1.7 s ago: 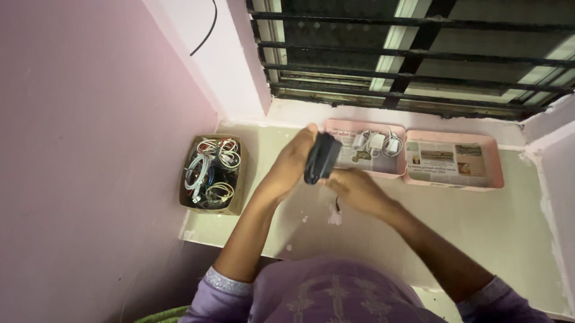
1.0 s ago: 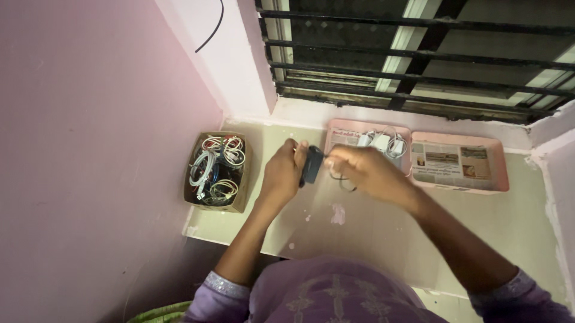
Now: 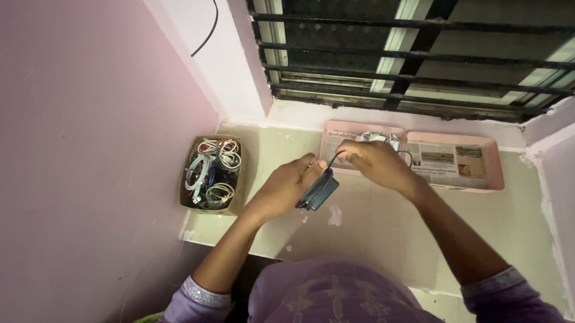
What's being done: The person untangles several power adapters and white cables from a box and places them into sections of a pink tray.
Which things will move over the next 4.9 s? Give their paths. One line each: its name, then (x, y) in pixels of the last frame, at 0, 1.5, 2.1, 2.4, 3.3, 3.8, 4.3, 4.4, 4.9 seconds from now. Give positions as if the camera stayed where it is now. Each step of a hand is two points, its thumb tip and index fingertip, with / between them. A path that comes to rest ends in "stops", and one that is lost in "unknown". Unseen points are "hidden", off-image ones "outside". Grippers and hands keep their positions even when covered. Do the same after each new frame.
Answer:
large black power adapter with cord: (319, 190) (317, 188) (312, 132) (315, 142) (309, 141) (314, 141) (314, 145) (315, 146) (315, 150)
left hand: (322, 162)/(317, 172) (317, 162)/(312, 169) (290, 117)/(310, 127) (298, 120)/(322, 127) (280, 126)/(303, 124) (298, 125)/(309, 118) (300, 125)/(309, 124) (300, 124)/(309, 125) (308, 122)/(320, 131)
right hand: (346, 157)/(336, 152) (337, 147)/(347, 146) (324, 174)/(315, 175) (330, 163)/(326, 156) (323, 153)/(326, 138) (329, 143)/(326, 130) (319, 154)/(320, 142) (320, 152)/(321, 143) (328, 152)/(328, 138)

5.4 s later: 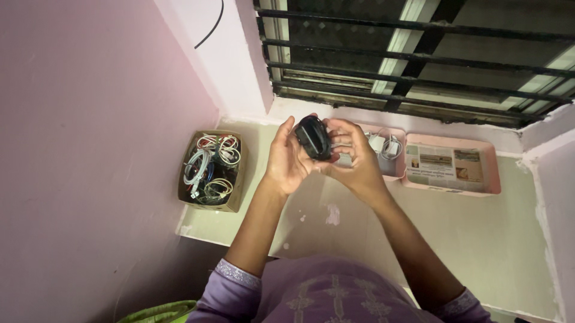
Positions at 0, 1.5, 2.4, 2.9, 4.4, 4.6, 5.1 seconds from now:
large black power adapter with cord: (313, 138) (338, 142) (346, 139) (344, 141) (337, 135) stops
coiled bluish-white cable: (196, 168) (196, 168) (196, 168) (196, 168) (196, 168) (196, 168) (177, 157)
white cable bundle with blue tie: (228, 150) (228, 150) (228, 150) (228, 150) (228, 150) (228, 150) (208, 148)
left hand: (289, 119)/(316, 116) (301, 141)/(316, 147) (309, 149)/(321, 156) (302, 160)/(317, 165) (213, 185)/(221, 184) (190, 179)/(196, 177) (186, 171)/(173, 162)
right hand: (316, 169)/(332, 122) (335, 157)/(340, 131) (341, 154)/(341, 132) (341, 158)/(337, 141) (244, 147)/(228, 125) (225, 145)/(215, 135) (209, 162)/(196, 126)

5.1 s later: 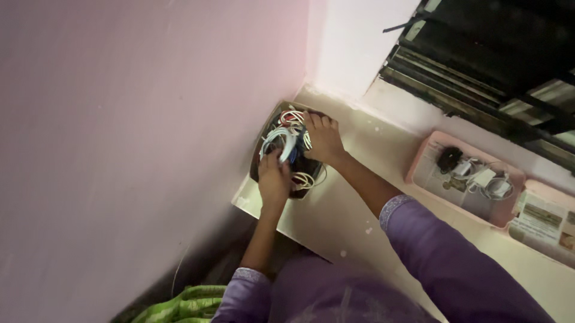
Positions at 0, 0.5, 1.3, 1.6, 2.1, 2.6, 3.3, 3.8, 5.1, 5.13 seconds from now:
small black power adapter with cord: hidden hidden hidden hidden hidden hidden hidden (343, 63) (428, 199) (420, 195)
coiled bluish-white cable: (279, 144) (266, 146) (274, 149) (272, 151) stops
white cable bundle with blue tie: (307, 138) (294, 153) (318, 119) (318, 122) (309, 137) (303, 157) (315, 159) stops
left hand: (288, 164)/(277, 150) (269, 162)/(268, 160) (277, 168)/(269, 152) (285, 128)/(289, 117) (298, 110)/(283, 108) (309, 110)/(302, 108) (296, 115)/(294, 109) (290, 117)/(277, 103) (399, 223)/(408, 198) (405, 219)/(412, 197)
right hand: (306, 155)/(305, 113) (306, 169)/(302, 145) (315, 138)/(319, 123) (316, 134)/(320, 119) (317, 153)/(316, 134) (303, 159)/(302, 141) (314, 137)/(321, 124) (354, 71)/(356, 58) (444, 209)/(436, 198) (443, 209)/(435, 199)

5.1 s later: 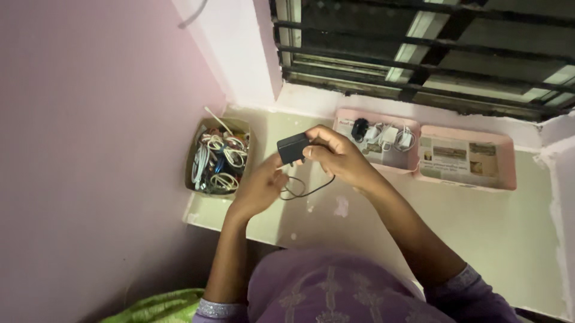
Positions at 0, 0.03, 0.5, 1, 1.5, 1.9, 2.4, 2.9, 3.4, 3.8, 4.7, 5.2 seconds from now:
small black power adapter with cord: (293, 148) (293, 149) (306, 169) (298, 135) (319, 151) (322, 157) (298, 128) (320, 170) (307, 135) (297, 129) (298, 128) (315, 162)
left hand: (289, 179)/(294, 157) (290, 174)/(295, 154) (306, 164)/(302, 164) (279, 127)/(294, 136) (309, 137)/(309, 140) (309, 144)/(322, 146) (286, 120)/(288, 126) (316, 158)/(314, 157) (288, 128)/(307, 134) (283, 119)/(286, 123) (281, 121)/(301, 127) (312, 150)/(309, 148)
right hand: (307, 151)/(301, 145) (307, 152)/(301, 147) (321, 155)/(310, 148) (318, 153)/(312, 136) (324, 164)/(327, 154) (332, 139)/(326, 137) (314, 168)/(309, 155) (335, 153)/(331, 151) (323, 147)/(316, 139) (321, 175)/(308, 169) (310, 168)/(304, 166) (348, 138)/(340, 148)

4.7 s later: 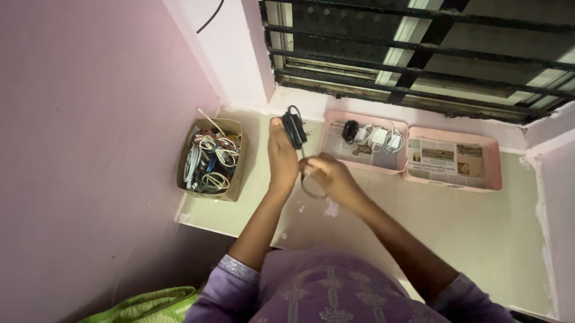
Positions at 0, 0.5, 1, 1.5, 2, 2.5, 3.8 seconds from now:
small black power adapter with cord: (294, 129) (309, 161) (296, 128) (311, 139) (313, 133) (313, 128) (323, 131)
left hand: (277, 122)/(296, 128) (306, 148)/(303, 148) (280, 121)/(299, 126) (302, 129)/(301, 138) (309, 133)/(304, 137) (312, 132)/(303, 131) (322, 131)/(322, 116)
right hand: (306, 168)/(300, 167) (340, 137)/(333, 147) (309, 158)/(304, 165) (312, 161)/(315, 153) (337, 134)/(338, 126) (322, 144)/(327, 120) (330, 128)/(329, 118)

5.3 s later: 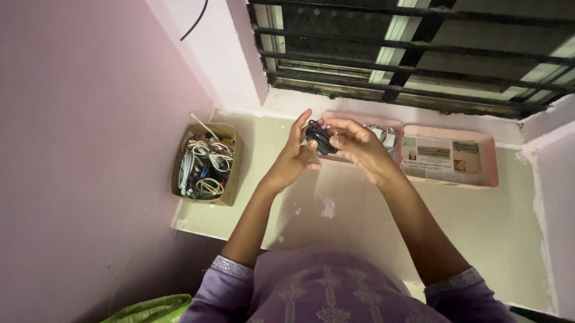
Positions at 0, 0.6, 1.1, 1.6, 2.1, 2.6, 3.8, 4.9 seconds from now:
small black power adapter with cord: (321, 138) (350, 119) (338, 135) (333, 143) (334, 140) (336, 124) stops
left hand: (318, 142)/(311, 110) (346, 119)/(342, 108) (339, 138)/(342, 129) (339, 144)/(331, 121) (339, 142)/(332, 117) (344, 142)/(343, 139) (183, 159)/(173, 153) (174, 152)/(167, 145)
right hand: (334, 137)/(327, 123) (359, 118)/(363, 109) (343, 133)/(348, 129) (340, 139)/(338, 132) (333, 147)/(334, 142) (346, 141)/(339, 128) (202, 132)/(200, 129) (180, 106)/(180, 100)

